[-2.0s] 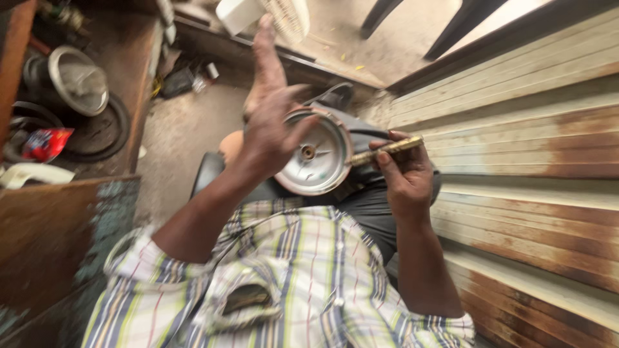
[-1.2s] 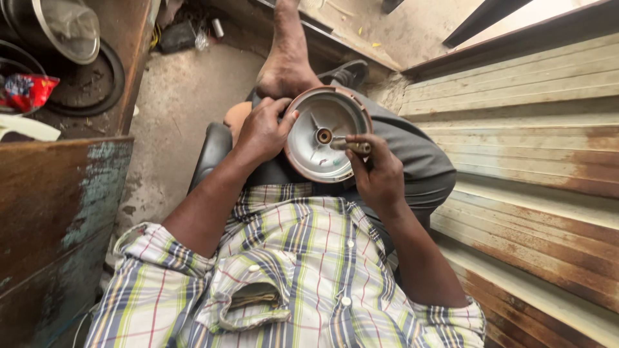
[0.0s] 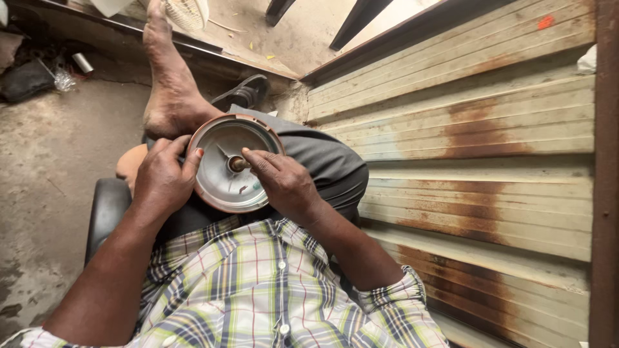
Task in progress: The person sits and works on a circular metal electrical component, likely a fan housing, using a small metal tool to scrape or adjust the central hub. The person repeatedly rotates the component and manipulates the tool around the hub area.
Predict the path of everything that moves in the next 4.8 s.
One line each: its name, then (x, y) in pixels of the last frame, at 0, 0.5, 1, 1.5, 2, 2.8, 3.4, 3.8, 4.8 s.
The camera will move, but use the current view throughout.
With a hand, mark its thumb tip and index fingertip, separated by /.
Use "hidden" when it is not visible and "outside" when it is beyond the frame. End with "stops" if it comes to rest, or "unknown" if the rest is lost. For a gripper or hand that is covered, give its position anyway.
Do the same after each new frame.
round metal fan motor housing: (236, 163) (234, 158) (235, 162) (229, 156) (232, 158) (225, 159) stops
left hand: (201, 148)/(195, 137) (199, 144)/(192, 131) (215, 152)/(203, 120) (234, 165)/(238, 149) (213, 146)/(205, 121) (188, 143)/(179, 133) (184, 142)/(179, 129) (189, 142)/(185, 127) (194, 143)/(187, 126)
right hand: (252, 170)/(245, 148) (239, 164)/(251, 152) (227, 162)/(258, 164) (230, 165)/(248, 147) (232, 163)/(243, 159) (224, 157)/(245, 159) (247, 173)/(242, 162) (235, 169)/(240, 162) (238, 169)/(242, 166)

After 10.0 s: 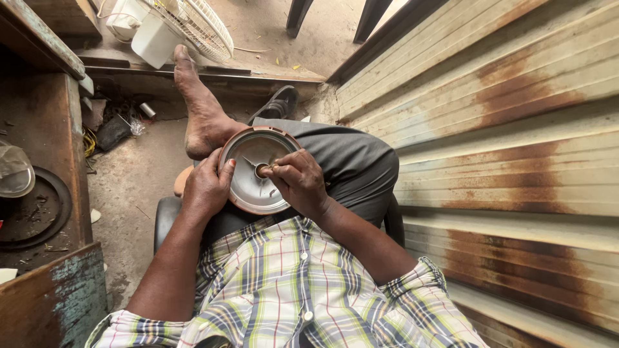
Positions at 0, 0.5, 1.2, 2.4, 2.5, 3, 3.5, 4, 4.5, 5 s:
round metal fan motor housing: (261, 170) (264, 170) (265, 168) (264, 169) (263, 168) (262, 166) (261, 160) stops
left hand: (232, 160)/(223, 147) (233, 161)/(225, 147) (235, 159)/(224, 146) (235, 156)/(228, 144) (234, 157)/(228, 145) (231, 155)/(225, 143) (233, 149)/(225, 138) stops
right hand: (263, 173)/(274, 170) (265, 172)/(275, 169) (265, 170)/(277, 168) (268, 172)/(277, 169) (267, 172)/(273, 168) (272, 172)/(274, 169) (275, 168)/(277, 163) (269, 169)/(276, 168) (266, 163)/(271, 161) (264, 161)/(276, 159)

